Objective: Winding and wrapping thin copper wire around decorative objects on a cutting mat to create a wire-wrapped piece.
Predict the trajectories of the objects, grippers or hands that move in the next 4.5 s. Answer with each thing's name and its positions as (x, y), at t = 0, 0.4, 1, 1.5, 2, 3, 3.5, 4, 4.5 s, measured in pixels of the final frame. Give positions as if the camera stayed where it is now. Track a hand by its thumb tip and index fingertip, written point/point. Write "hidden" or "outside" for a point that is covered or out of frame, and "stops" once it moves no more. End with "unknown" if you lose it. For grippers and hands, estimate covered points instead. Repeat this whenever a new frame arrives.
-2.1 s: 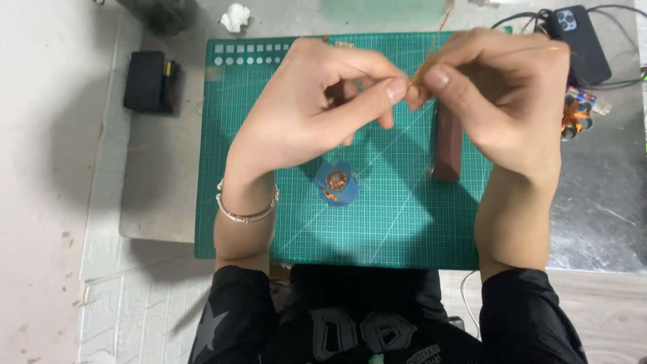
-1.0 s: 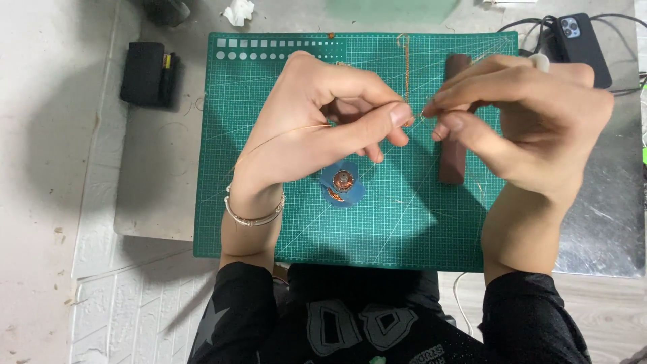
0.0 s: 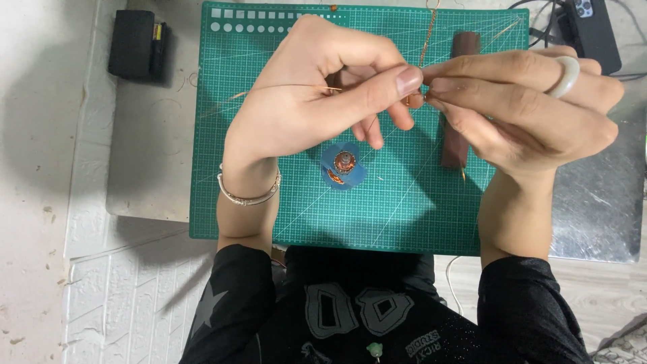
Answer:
braided copper wire piece: (423, 57) (422, 52) (426, 54) (428, 61) (438, 69) (440, 73) (449, 76) stops
left hand: (415, 76)/(409, 112) (417, 79)/(414, 108) (422, 79)/(412, 109) (421, 91)/(412, 100) (430, 103)/(420, 109) (432, 104)/(427, 106) (436, 112)/(426, 116) (439, 102)/(426, 105) (434, 107)/(432, 106)
right hand: (432, 102)/(435, 83) (431, 102)/(432, 82) (432, 72)/(430, 81) (429, 99)/(433, 83) (436, 121)/(438, 97) (443, 117)/(439, 109) (447, 104)/(440, 109) (439, 97)/(446, 113) (451, 86)/(452, 105)

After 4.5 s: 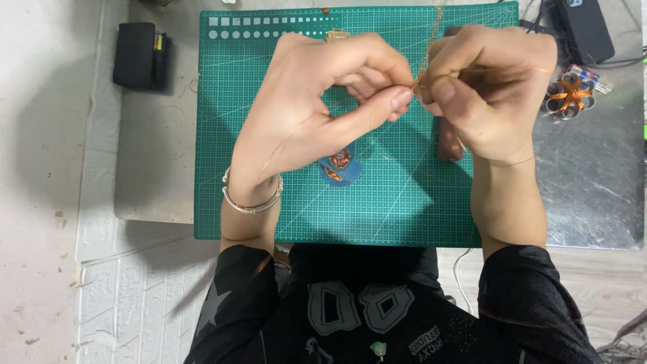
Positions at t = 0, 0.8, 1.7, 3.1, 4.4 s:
braided copper wire piece: (425, 63) (430, 66) (451, 78) (433, 86) (436, 77)
left hand: (412, 92)/(411, 92) (404, 99)/(410, 99) (415, 110)/(408, 112) (408, 113)/(398, 116) (425, 92)/(423, 93)
right hand: (432, 75)/(436, 93) (424, 83)/(430, 103) (425, 96)/(452, 114) (419, 98)/(431, 106) (414, 104)/(427, 106)

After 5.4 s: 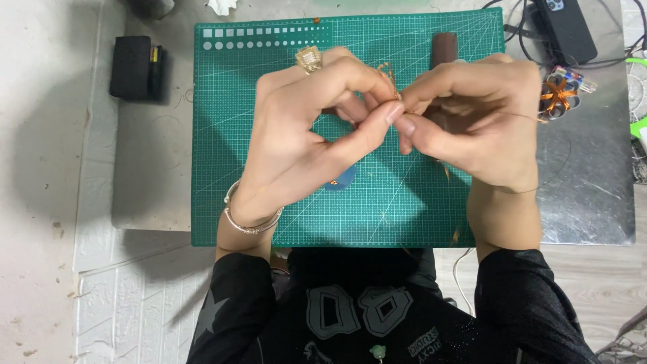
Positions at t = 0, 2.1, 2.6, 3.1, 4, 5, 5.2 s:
braided copper wire piece: (395, 91) (373, 127) (390, 145) (394, 153) (394, 146) (396, 159) (399, 150)
left hand: (399, 103)/(389, 106) (388, 121)/(403, 114) (418, 148)/(427, 130) (420, 153)/(431, 139) (420, 149)/(432, 136) (419, 151)/(418, 149) (422, 138)/(423, 138)
right hand: (390, 111)/(399, 118) (550, 217)/(533, 204) (426, 143)/(440, 137) (422, 162)/(440, 146) (434, 151)/(455, 136) (424, 153)/(435, 147) (440, 159)/(443, 129)

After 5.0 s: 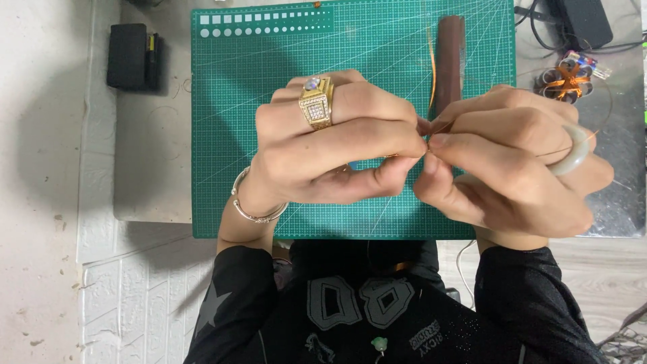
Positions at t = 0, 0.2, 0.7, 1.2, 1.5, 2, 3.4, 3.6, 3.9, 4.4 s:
braided copper wire piece: (392, 156) (396, 146) (390, 119) (333, 55) (352, 71) (354, 77) (355, 39) (351, 50) (357, 73) (356, 102)
left hand: (415, 148)/(415, 145) (418, 134)/(421, 134) (419, 119)/(417, 115) (361, 63)/(364, 67) (371, 84)/(370, 84) (359, 76)/(361, 73) (347, 42)/(351, 41) (340, 53)/(341, 71) (345, 64)/(340, 88) (355, 94)/(350, 95)
right hand: (422, 149)/(434, 142) (439, 154)/(443, 123) (430, 116)/(445, 111) outside (571, 28)/(551, 24) (432, 82)/(439, 66) (392, 69)/(389, 64) (397, 119)/(394, 111) (465, 150)/(458, 138) (438, 201)/(453, 206)

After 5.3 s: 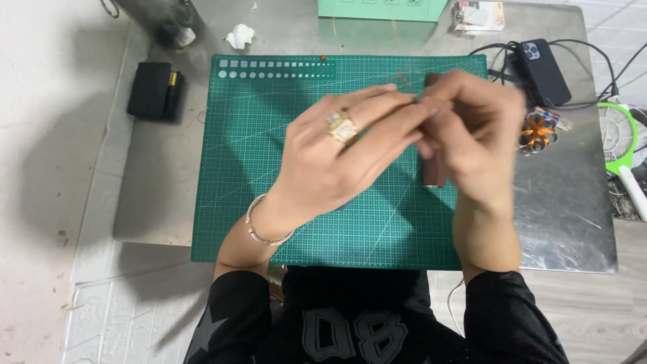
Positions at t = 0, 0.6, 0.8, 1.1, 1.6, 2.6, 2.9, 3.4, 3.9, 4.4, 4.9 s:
braided copper wire piece: (417, 99) (395, 105) (386, 112) (393, 118) (387, 122) (374, 150) (370, 150) (375, 131) (377, 123) (371, 117) (365, 123)
left hand: (414, 125)/(421, 106) (399, 136)/(399, 112) (384, 116)/(379, 101) (387, 119)/(386, 103) (381, 130)/(382, 112) (363, 148)/(377, 137) (362, 146)/(375, 138) (374, 133)/(367, 122) (375, 131)/(367, 122) (370, 117)/(367, 119) (362, 122)/(358, 129)
right hand: (421, 102)/(419, 126) (408, 110)/(395, 129) (395, 117)/(397, 110) (387, 120)/(395, 108) (394, 123)/(398, 117) (379, 150)/(380, 140) (378, 150)/(379, 142) (390, 136)/(388, 124) (388, 130)/(391, 121) (368, 122)/(375, 116) (366, 124)/(370, 124)

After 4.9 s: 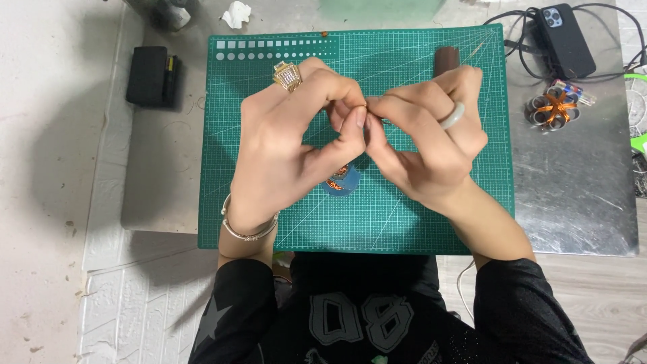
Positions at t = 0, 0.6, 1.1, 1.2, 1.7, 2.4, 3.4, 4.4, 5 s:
braided copper wire piece: (366, 106) (354, 111) (375, 105) (376, 105) (374, 113) (371, 105) (374, 103) (347, 162) (346, 161)
left hand: (362, 105)/(357, 113) (346, 114)/(340, 128) (368, 111)/(367, 99) (371, 112)/(368, 102) (372, 113)/(365, 104) (365, 103)/(362, 105) (370, 102)/(371, 83) (333, 160)/(339, 146) (338, 159)/(346, 152)
right hand: (367, 107)/(372, 107) (359, 120)/(366, 113) (381, 104)/(386, 100) (381, 107)/(388, 101) (378, 111)/(385, 104) (368, 106)/(379, 100) (369, 104)/(387, 105) (351, 173)/(364, 172) (352, 169)/(365, 172)

